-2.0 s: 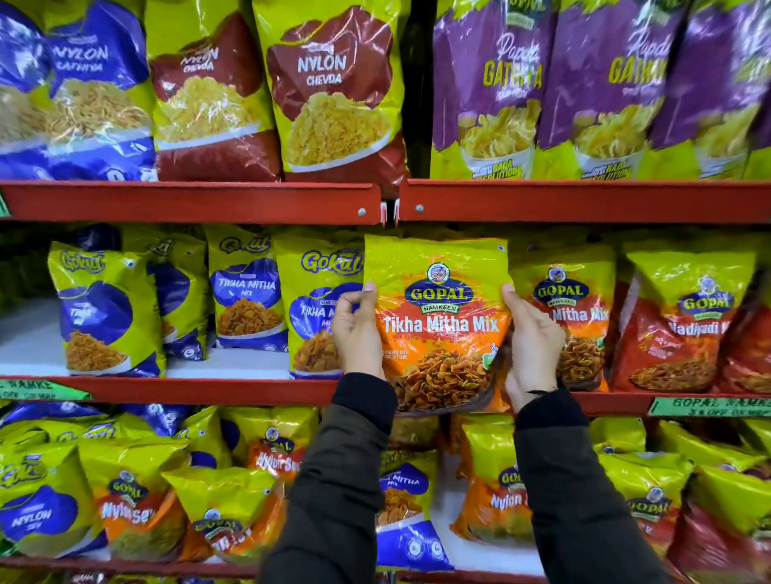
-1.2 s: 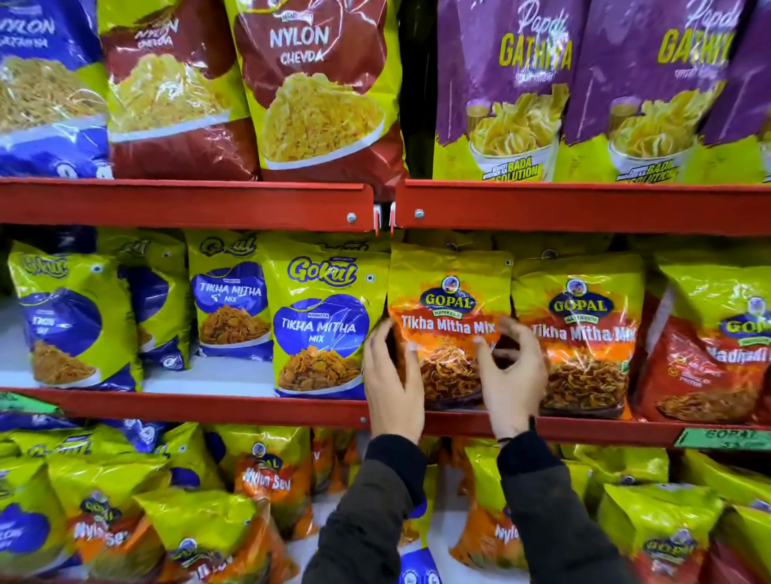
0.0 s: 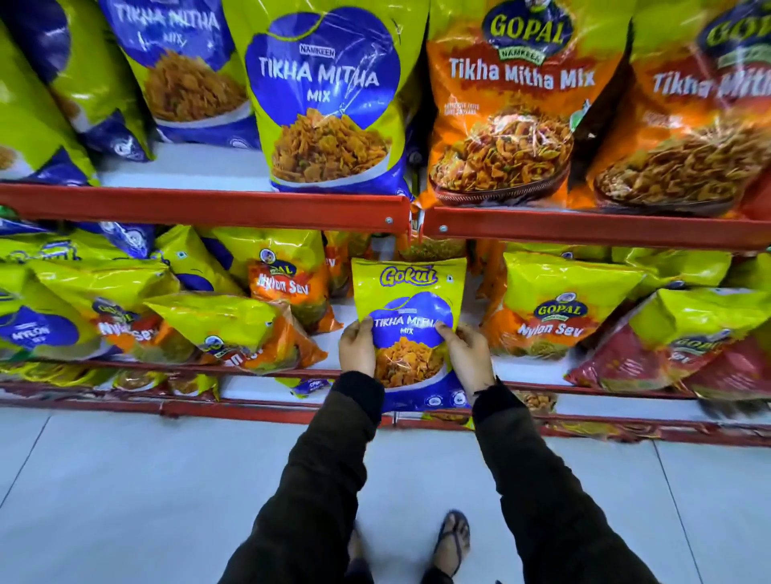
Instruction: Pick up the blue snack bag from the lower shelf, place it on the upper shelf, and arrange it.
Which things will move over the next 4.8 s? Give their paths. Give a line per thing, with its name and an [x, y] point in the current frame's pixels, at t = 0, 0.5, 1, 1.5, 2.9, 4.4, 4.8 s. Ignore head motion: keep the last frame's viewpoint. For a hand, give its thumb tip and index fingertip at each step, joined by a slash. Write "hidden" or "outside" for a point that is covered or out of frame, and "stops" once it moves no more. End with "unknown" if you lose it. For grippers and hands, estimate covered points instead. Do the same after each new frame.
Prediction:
blue and lime Gokul Tikha Mitha Mix bag: [410, 332] [351, 243] [140, 35] [204, 85] [193, 79] [145, 69] [145, 69]
left hand: [367, 321]/[377, 324] [246, 264]/[256, 263] outside [43, 30]/[76, 38] outside/[60, 8] outside [243, 39]/[242, 94]
right hand: [439, 327]/[435, 335] [378, 269]/[386, 257] [93, 8]/[136, 4] [185, 22]/[200, 43] outside/[237, 10] [132, 58]/outside [424, 49]/[452, 63]

